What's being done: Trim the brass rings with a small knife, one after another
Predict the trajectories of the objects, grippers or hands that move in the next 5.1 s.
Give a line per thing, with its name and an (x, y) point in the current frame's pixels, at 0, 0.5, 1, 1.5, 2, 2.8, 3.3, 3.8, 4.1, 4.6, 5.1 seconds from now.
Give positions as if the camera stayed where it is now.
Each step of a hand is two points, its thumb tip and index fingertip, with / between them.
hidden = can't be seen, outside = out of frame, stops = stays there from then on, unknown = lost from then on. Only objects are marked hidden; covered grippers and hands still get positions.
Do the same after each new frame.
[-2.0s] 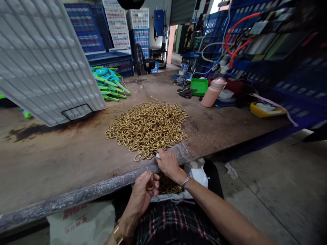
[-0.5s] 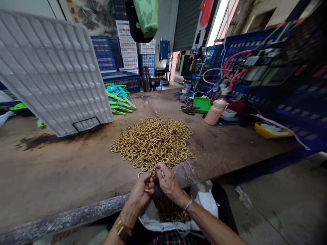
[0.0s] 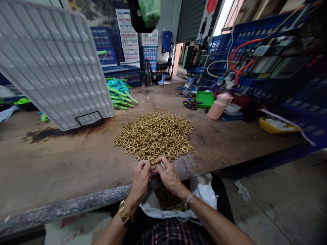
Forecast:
brass ring: (153, 166) (153, 167) (156, 169) (157, 169) (157, 169) (155, 173) (154, 167) (153, 165) (154, 163) (153, 167) (154, 168)
left hand: (152, 161)/(150, 167) (152, 161)/(150, 168) (155, 163)/(153, 170) (158, 167)/(153, 174) (156, 168)/(155, 174) (152, 173)/(153, 177) (150, 168)/(151, 173) (150, 163)/(150, 168) (151, 161)/(150, 167) (149, 163)/(150, 169) (151, 167)/(150, 174)
right hand: (157, 164)/(156, 164) (156, 167)/(156, 166) (160, 168)/(158, 165) (160, 171)/(159, 167) (160, 168)/(160, 164) (156, 172)/(157, 173) (159, 163)/(158, 168) (158, 160)/(156, 164) (158, 160)/(156, 162) (158, 163)/(155, 162) (157, 166)/(153, 168)

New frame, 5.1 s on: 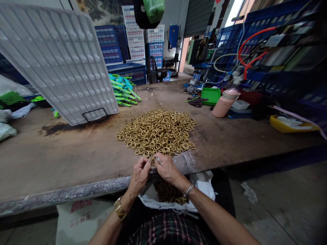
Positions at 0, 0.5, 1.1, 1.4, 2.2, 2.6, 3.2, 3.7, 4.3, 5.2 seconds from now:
small knife with white handle: (159, 161) (156, 160) (153, 163) (160, 159) (161, 154) (163, 156) (162, 161) (161, 164) (156, 174) (155, 174)
brass ring: hidden hidden hidden hidden hidden (155, 160) (153, 166) (154, 170) (152, 172) (149, 174)
left hand: (150, 160)/(149, 167) (150, 160)/(151, 167) (149, 160)/(149, 168) (149, 159)/(149, 166) (147, 157)/(148, 161) (153, 165)/(154, 159) (153, 167)/(155, 169) (155, 169)/(154, 173) (151, 169)/(150, 173) (151, 170)/(150, 174)
right hand: (156, 160)/(152, 162) (156, 161)/(152, 160) (153, 162)/(150, 161) (156, 158)/(152, 158) (155, 155)/(152, 152) (158, 160)/(156, 161) (154, 164)/(153, 168) (154, 166)/(155, 174) (158, 177)/(152, 176) (159, 175)/(153, 174)

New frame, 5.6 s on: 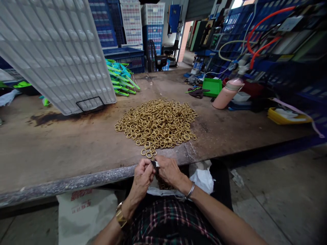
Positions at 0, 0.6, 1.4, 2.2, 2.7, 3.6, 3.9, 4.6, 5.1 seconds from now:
small knife with white handle: (156, 164) (157, 150) (161, 149) (161, 154) (159, 161) (157, 153) (153, 151) (160, 157) (163, 153)
handful of brass rings: hidden (142, 176) (144, 168) (148, 172) (150, 175) (147, 176) (143, 174) hidden hidden
brass ring: hidden hidden (153, 152) (154, 158) (155, 160) hidden hidden hidden hidden
left hand: (154, 161)/(151, 166) (145, 161)/(144, 166) (148, 154)/(147, 157) (155, 157)/(154, 162) (153, 158)/(151, 164) (150, 161)/(151, 167) (147, 161)/(147, 160) (155, 154)/(155, 158) (156, 157)/(157, 160)
right hand: (159, 165)/(155, 163) (155, 152)/(155, 149) (154, 147)/(152, 151) (154, 154)/(157, 162) (159, 162)/(154, 164) (160, 156)/(158, 154) (156, 154)/(156, 151) (160, 157)/(157, 155) (157, 153)/(159, 159)

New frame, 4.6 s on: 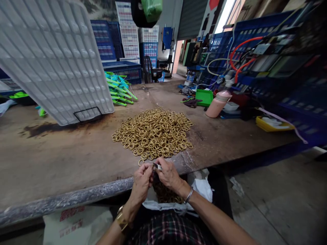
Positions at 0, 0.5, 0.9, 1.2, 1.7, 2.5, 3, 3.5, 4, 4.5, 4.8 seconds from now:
small knife with white handle: (158, 167) (161, 163) (162, 162) (157, 171) (158, 166) (150, 174) (150, 174) (150, 169) (153, 164) stops
brass ring: (153, 167) (154, 167) (155, 168) (154, 170) (155, 172) (146, 174) (146, 174) hidden hidden hidden hidden
left hand: (153, 164)/(153, 168) (154, 167)/(155, 171) (156, 167)/(155, 173) (154, 167)/(152, 173) (155, 171)/(153, 178) (146, 171)/(146, 179) (148, 174)/(147, 181) (137, 172)/(140, 179) (140, 175)/(141, 178) (143, 169)/(147, 173) (144, 164)/(147, 170)
right hand: (158, 167)/(155, 166) (155, 163)/(157, 169) (157, 163)/(156, 168) (159, 173)/(156, 174) (161, 170)/(158, 168) (154, 176)/(149, 174) (154, 176)/(150, 173) (151, 170)/(148, 166) (152, 166)/(152, 164) (146, 165)/(145, 166) (146, 164)/(145, 167)

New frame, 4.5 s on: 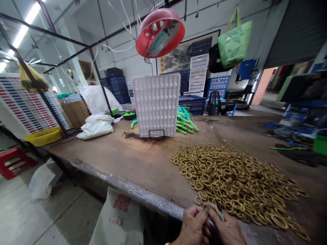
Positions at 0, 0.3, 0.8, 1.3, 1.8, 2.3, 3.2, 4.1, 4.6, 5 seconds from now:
small knife with white handle: (221, 213) (221, 212) (232, 215) (244, 222) (246, 228) (232, 242) (229, 240) (239, 205) (244, 208) (252, 212)
brass ring: hidden hidden hidden (232, 219) (234, 227) (233, 232) (229, 234) hidden hidden hidden
left hand: (206, 206)/(207, 217) (207, 202)/(207, 213) (225, 215)/(226, 223) (234, 220)/(233, 225) (236, 226)/(232, 235) (233, 230)/(229, 236) (231, 232)/(225, 240) outside outside outside
right hand: (207, 206)/(203, 207) (207, 203)/(203, 207) (222, 207)/(224, 218) (233, 213)/(236, 228) (234, 221)/(235, 235) outside/(226, 239) (236, 244)/(229, 237) (243, 209)/(237, 204) (244, 209)/(239, 203) (246, 207)/(240, 202)

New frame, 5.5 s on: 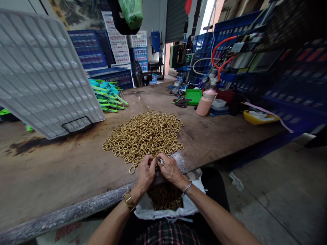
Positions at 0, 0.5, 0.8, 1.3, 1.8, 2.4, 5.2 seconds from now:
small knife with white handle: (161, 161) (162, 160) (162, 160) (162, 170) (164, 177) (158, 183) (155, 171)
brass ring: (156, 161) (156, 165) (155, 164) (154, 176) (154, 180) (153, 183) hidden
left hand: (156, 160)/(156, 162) (152, 160)/(153, 162) (154, 164)/(155, 164) (156, 175)/(154, 179) (154, 181)/(154, 186) (154, 181)/(154, 188) unknown
right hand: (158, 161)/(156, 159) (158, 159)/(155, 158) (157, 159)/(156, 164) (156, 169)/(156, 175) (160, 176)/(159, 181) (161, 185)/(157, 183) (150, 172)/(151, 177)

